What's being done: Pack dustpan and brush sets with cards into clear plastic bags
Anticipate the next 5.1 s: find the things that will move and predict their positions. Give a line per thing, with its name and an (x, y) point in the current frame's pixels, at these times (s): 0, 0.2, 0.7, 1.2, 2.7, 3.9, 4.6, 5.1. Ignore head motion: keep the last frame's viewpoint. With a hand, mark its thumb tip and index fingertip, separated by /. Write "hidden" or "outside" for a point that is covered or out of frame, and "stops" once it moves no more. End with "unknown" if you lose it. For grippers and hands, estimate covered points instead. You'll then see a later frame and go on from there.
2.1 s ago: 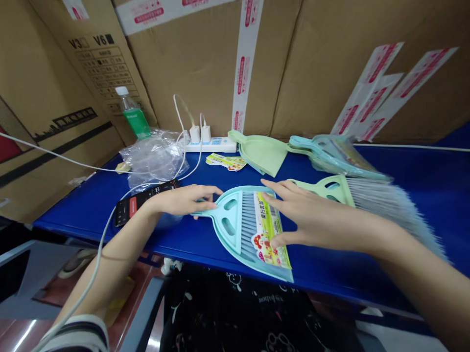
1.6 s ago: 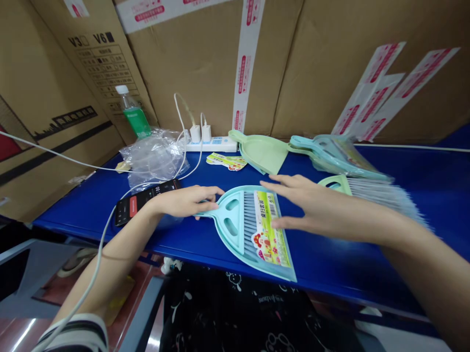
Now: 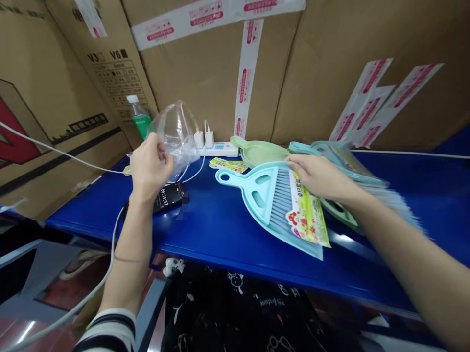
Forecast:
light blue dustpan and brush set: (273, 202) (293, 186) (302, 207) (286, 209) (269, 205) (251, 207) (243, 204) (242, 199)
yellow printed label card: (307, 210) (330, 200) (345, 219) (325, 220) (304, 214) (282, 218) (269, 212) (267, 205)
clear plastic bag: (175, 137) (201, 165) (226, 192) (223, 189) (225, 200) (222, 209) (219, 212) (219, 212)
left hand: (164, 157)/(167, 155) (195, 180)/(199, 178) (217, 198)/(222, 198) (229, 209)/(229, 200) (201, 179)/(206, 179) (211, 186)/(210, 183) (201, 184)/(209, 181) (198, 184)/(205, 181)
right hand: (287, 164)/(288, 175) (307, 149)/(306, 159) (302, 166)/(305, 181) (296, 169)/(298, 183) (289, 172)/(282, 178) (269, 176)/(262, 178) (272, 173)/(261, 172) (275, 186)/(268, 163)

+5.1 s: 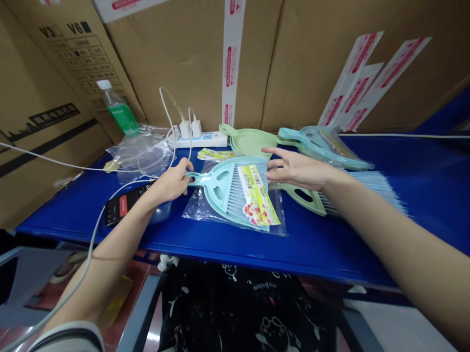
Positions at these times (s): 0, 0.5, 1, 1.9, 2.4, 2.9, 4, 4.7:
light blue dustpan and brush set: (231, 191) (229, 195) (227, 195) (227, 195) (225, 195) (220, 196) (236, 193) (237, 194)
yellow printed label card: (256, 196) (253, 202) (252, 202) (247, 199) (242, 197) (234, 200) (236, 202) (244, 207)
clear plastic bag: (231, 205) (248, 205) (248, 204) (247, 205) (245, 205) (236, 207) (244, 214) (242, 216)
green brush with gray bristles: (322, 196) (322, 196) (322, 196) (322, 196) (322, 196) (322, 196) (329, 183) (329, 183)
left hand: (184, 179)/(191, 175) (182, 181)/(188, 179) (179, 184)/(185, 184) (178, 185)/(184, 184) (177, 184)/(186, 185) (175, 180)/(191, 182) (222, 190)/(227, 182) (214, 224)/(226, 229)
right hand: (264, 176)/(256, 152) (269, 182)/(264, 182) (257, 189)/(268, 194) (248, 201)/(239, 187) (257, 187)/(252, 174) (283, 186)/(273, 182) (272, 211)/(279, 214) (280, 223)/(286, 227)

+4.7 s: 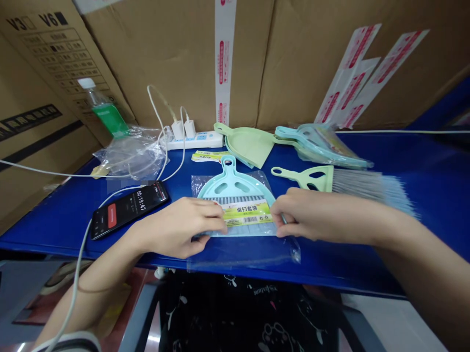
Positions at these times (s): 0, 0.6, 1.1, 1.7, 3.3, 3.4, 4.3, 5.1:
light blue dustpan and brush set: (235, 199) (235, 201) (237, 203) (239, 199) (235, 194) (235, 191) (235, 194) (234, 189)
yellow printed label card: (242, 213) (235, 213) (237, 215) (239, 212) (234, 210) (235, 208) (235, 208) (233, 202)
clear plastic bag: (241, 223) (235, 221) (237, 212) (239, 207) (235, 204) (235, 201) (238, 202) (236, 196)
left hand: (211, 234)/(224, 239) (207, 267)/(221, 239) (214, 234)/(217, 239) (213, 208)/(210, 215) (210, 211)/(229, 214) (212, 210)/(231, 213) (198, 201)/(216, 211) (201, 196)/(196, 206)
right hand: (281, 230)/(288, 234) (281, 249)/(263, 236) (274, 228)/(269, 238) (266, 217)/(254, 212) (255, 211)/(243, 218) (250, 214)/(242, 217) unknown

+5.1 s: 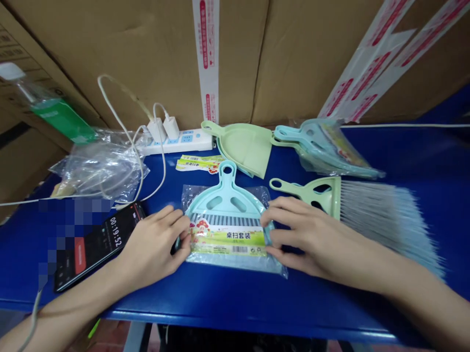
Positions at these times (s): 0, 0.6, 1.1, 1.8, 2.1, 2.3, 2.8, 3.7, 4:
yellow printed label card: (226, 239) (227, 235) (224, 237) (223, 234) (224, 238) (224, 239) (225, 243) (224, 251) (231, 254)
left hand: (187, 230)/(181, 244) (179, 235)/(180, 240) (179, 237)/(178, 246) (198, 248)/(222, 237) (191, 240)/(215, 238) (179, 232)/(206, 241) (176, 226)/(198, 244) (168, 235)/(181, 254) (177, 267)/(193, 284)
right hand: (266, 242)/(273, 256) (274, 234)/(280, 244) (275, 233)/(276, 243) (236, 254)/(223, 241) (245, 248)/(234, 243) (257, 245)/(250, 250) (272, 246)/(267, 257) (257, 247)/(289, 250) (269, 234)/(285, 236)

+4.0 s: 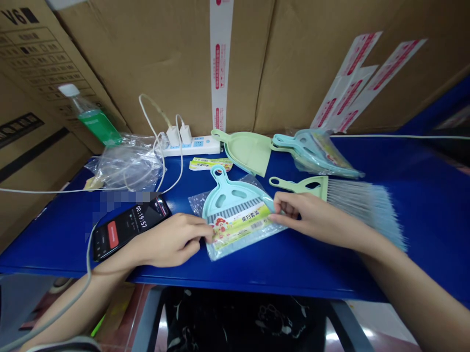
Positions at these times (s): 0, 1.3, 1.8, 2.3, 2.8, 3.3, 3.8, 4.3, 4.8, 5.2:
light blue dustpan and brush set: (234, 208) hidden hidden (319, 144) (313, 141) (313, 140) (317, 142) stops
yellow printed label card: (239, 225) hidden hidden (337, 143) stops
clear plastic bag: (237, 216) hidden hidden (327, 145) (324, 140) (322, 136) (327, 144) stops
light green dustpan: (248, 152) (248, 152) (248, 152) (248, 152) (248, 152) (248, 152) (251, 149) (250, 148) (226, 186) (222, 207)
green brush with gray bristles: (325, 193) (325, 193) (325, 193) (325, 193) (325, 193) (325, 193) (334, 197) (337, 192) (330, 189) (317, 189)
left hand: (196, 238)/(209, 252) (213, 253)/(242, 249) (212, 246)/(239, 246) (213, 245)/(238, 246) (213, 244)/(237, 245) (212, 213)/(227, 208) (247, 171)/(252, 169) (244, 170)/(245, 174) (230, 220)/(232, 221) (236, 244)/(235, 241)

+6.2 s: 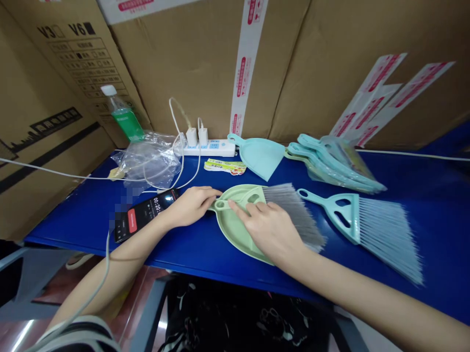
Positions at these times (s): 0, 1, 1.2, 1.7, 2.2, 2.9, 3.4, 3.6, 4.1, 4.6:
light green dustpan: (239, 223) (253, 222) (254, 221) (264, 225) (263, 224) (263, 225) (262, 225) (260, 228) (257, 230) (255, 230)
green brush with gray bristles: (266, 208) (254, 209) (255, 209) (259, 224) (257, 222) (257, 223) (256, 223) (252, 225) (247, 224) (246, 224)
left hand: (215, 195)/(226, 198) (220, 203)/(235, 200) (222, 205)/(237, 199) (231, 205)/(239, 197) (231, 208)/(240, 197) (232, 210)/(240, 194) (231, 210)/(241, 195) (229, 213)/(237, 197) (224, 214)/(233, 201) (222, 214)/(232, 201)
right hand: (251, 213)/(228, 202) (238, 228)/(218, 213) (241, 226)/(220, 214) (251, 232)/(236, 200) (247, 237)/(235, 197) (245, 238)/(234, 201) (246, 238)/(233, 201) (251, 227)/(238, 197) (277, 190)/(251, 184) (243, 168)/(240, 177)

